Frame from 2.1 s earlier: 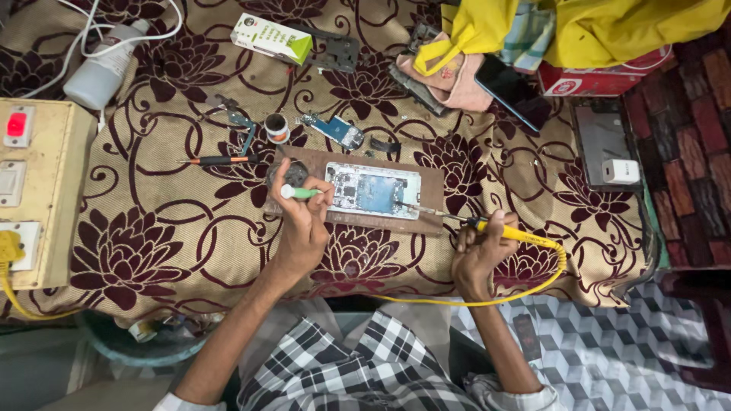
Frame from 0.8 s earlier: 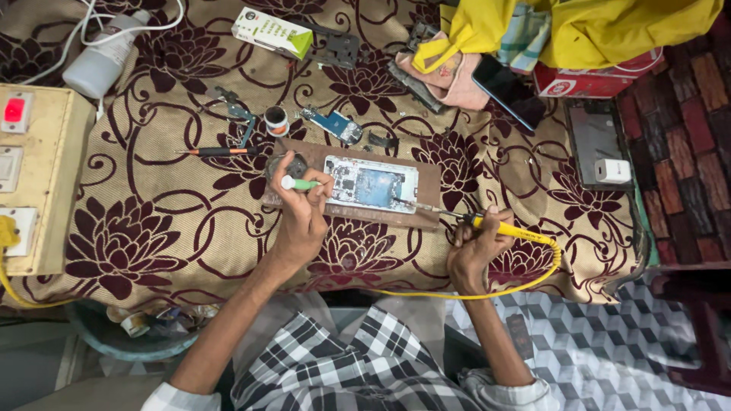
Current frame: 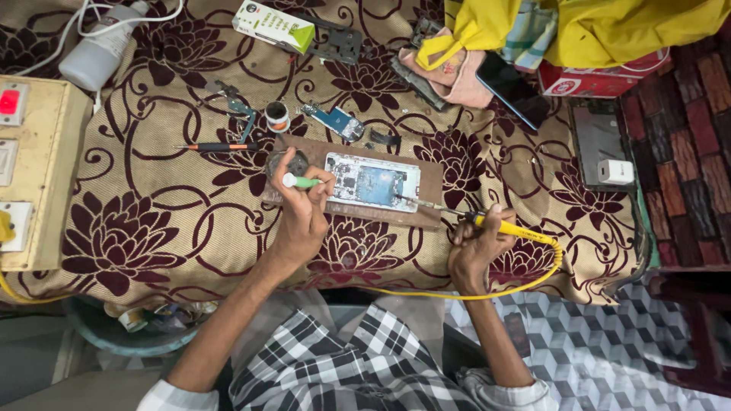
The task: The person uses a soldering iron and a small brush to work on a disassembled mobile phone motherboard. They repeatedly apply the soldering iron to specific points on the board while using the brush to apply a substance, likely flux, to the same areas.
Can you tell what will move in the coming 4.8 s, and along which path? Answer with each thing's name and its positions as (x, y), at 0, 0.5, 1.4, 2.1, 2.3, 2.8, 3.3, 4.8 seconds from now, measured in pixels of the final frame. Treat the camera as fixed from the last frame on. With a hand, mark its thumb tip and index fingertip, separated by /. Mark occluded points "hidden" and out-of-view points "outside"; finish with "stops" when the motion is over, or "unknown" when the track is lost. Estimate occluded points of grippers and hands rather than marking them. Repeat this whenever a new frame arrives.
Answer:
small green tool with white cap: (300, 182) (300, 182) (299, 181) (299, 181) (299, 181) (299, 181) (297, 181) (315, 185)
left hand: (320, 185)/(301, 152) (319, 187)/(298, 152) (318, 185)/(299, 151) (318, 185)/(301, 152) (318, 184)/(299, 152) (317, 184)/(298, 150) (318, 184)/(298, 150) (330, 188)/(318, 164)

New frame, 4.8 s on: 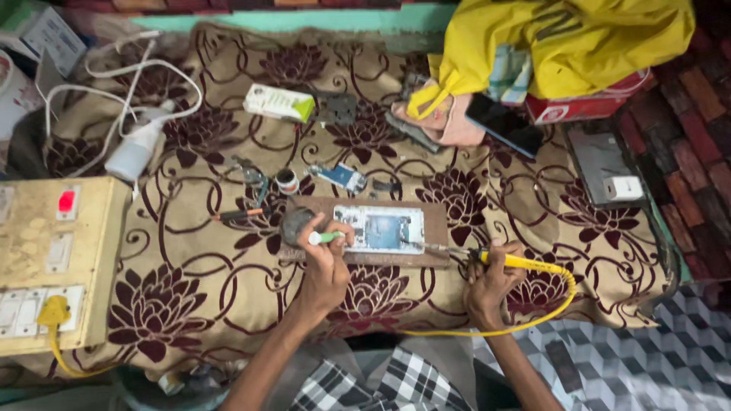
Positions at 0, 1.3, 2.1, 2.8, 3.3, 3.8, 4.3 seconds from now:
left hand: (339, 239)/(326, 219) (340, 251)/(341, 228) (341, 248)/(341, 231) (342, 245)/(330, 221) (328, 237)/(321, 217) (337, 237)/(328, 220) (340, 246)/(334, 231)
right hand: (497, 243)/(498, 257) (507, 241)/(501, 257) (503, 244)/(497, 260) (512, 244)/(502, 255) (506, 245)/(499, 243) (501, 239)/(496, 253) (501, 242)/(500, 256)

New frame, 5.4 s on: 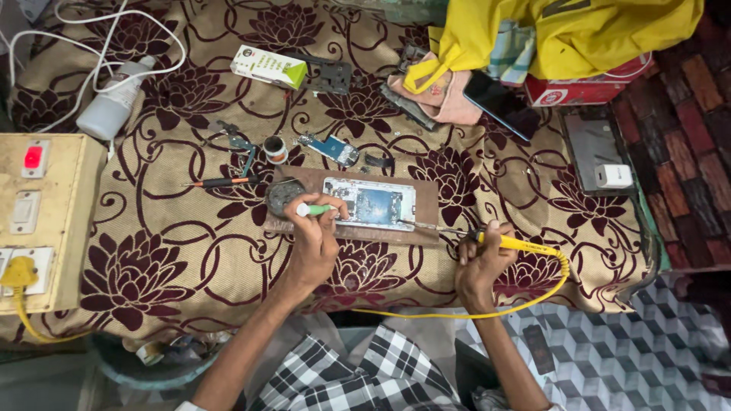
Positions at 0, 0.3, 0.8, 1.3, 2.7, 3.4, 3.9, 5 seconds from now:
yellow soldering iron: (493, 239) (491, 237) (489, 237) (497, 242) (498, 245) (492, 240) (480, 211) (501, 234)
small green tool with white cap: (314, 209) (314, 210) (313, 214) (316, 217) (313, 217) (318, 212) (314, 211) (328, 240)
left hand: (327, 211)/(320, 200) (332, 210)/(320, 200) (327, 212)/(320, 201) (332, 218)/(321, 207) (328, 220)/(320, 204) (330, 221)/(322, 201) (327, 215)/(318, 202) (318, 250)/(334, 236)
right hand: (497, 224)/(494, 239) (491, 222)/(490, 237) (488, 223)/(486, 237) (502, 225)/(495, 238) (504, 233)/(492, 237) (495, 228)/(491, 239) (465, 197)/(470, 214) (509, 226)/(498, 226)

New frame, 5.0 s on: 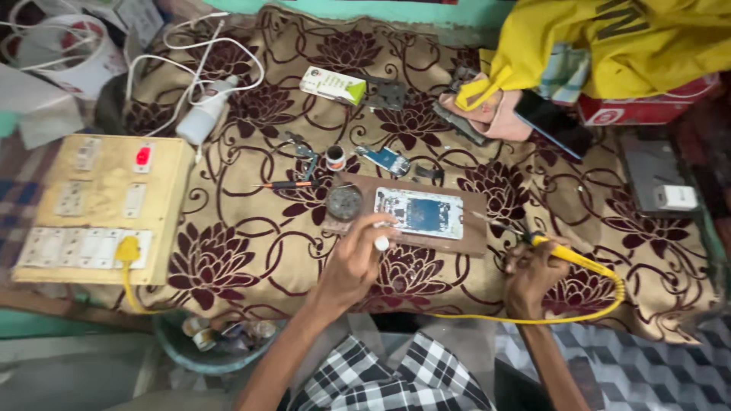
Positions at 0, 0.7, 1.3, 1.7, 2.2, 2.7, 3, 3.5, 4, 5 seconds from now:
small green tool with white cap: (380, 236) hidden hidden (276, 209) stops
left hand: (372, 245)/(388, 232) (305, 205)/(314, 178) (320, 189)/(320, 186) (429, 197)/(432, 189) (426, 198)/(428, 192) (419, 204)/(419, 195) (416, 204)/(420, 197) (414, 208)/(417, 200) (442, 181)/(446, 175) (434, 185)/(446, 180)

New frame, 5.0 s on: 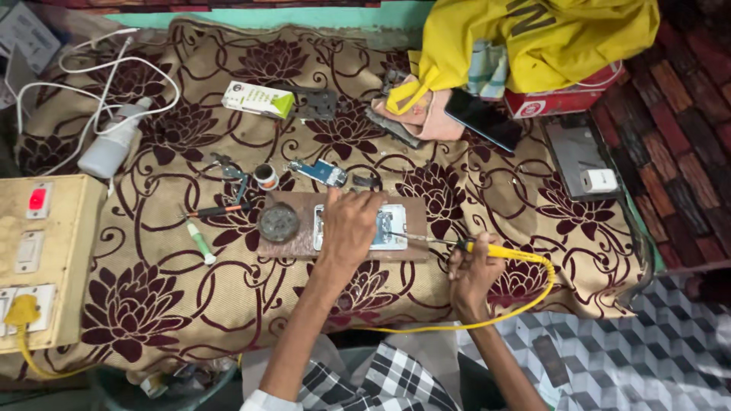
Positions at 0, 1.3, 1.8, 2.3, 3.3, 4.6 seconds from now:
white disassembled phone: (363, 227) (361, 230) (359, 238) (357, 235) (356, 240) (360, 234)
left hand: (370, 198)/(381, 192) (361, 174)/(365, 164) (341, 186)/(347, 173) (361, 209)/(370, 190) (359, 212)/(376, 195) (363, 211)/(379, 193)
right hand: (486, 235)/(478, 245) (500, 239)/(482, 250) (498, 237)/(482, 251) (491, 238)/(476, 237) (487, 237)/(469, 231) (470, 228)/(460, 234)

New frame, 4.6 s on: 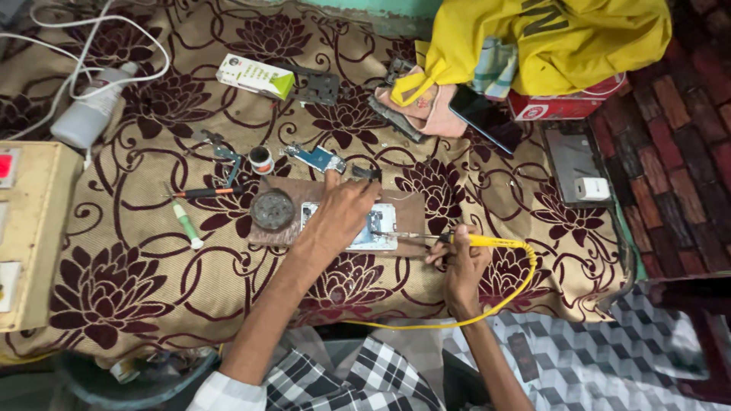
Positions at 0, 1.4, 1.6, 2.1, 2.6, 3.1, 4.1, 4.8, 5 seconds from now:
yellow soldering iron: (467, 240) (462, 240) (463, 242) (473, 248) (470, 250) (475, 250) (484, 333) (437, 334) (445, 339)
round dark metal tin: (273, 210) (273, 210) (273, 210) (273, 210) (273, 210) (265, 220) (387, 262) (353, 271) (347, 265)
thin solder wire: hidden hidden hidden (152, 218) (171, 163) hidden hidden hidden hidden
left hand: (357, 203)/(374, 186) (353, 167)/(365, 165) (303, 161)/(309, 158) (137, 214)/(136, 210) (172, 214)/(165, 166) (285, 244)/(239, 205) (380, 284)/(368, 240) (343, 288)/(333, 257) (344, 287)/(327, 255)
right hand: (463, 228)/(452, 232) (459, 229)/(447, 242) (464, 231)/(454, 240) (475, 240)/(466, 245) (470, 239)/(463, 247) (477, 240)/(466, 244) (477, 328)/(487, 320) (425, 316)/(438, 315) (432, 320)/(439, 328)

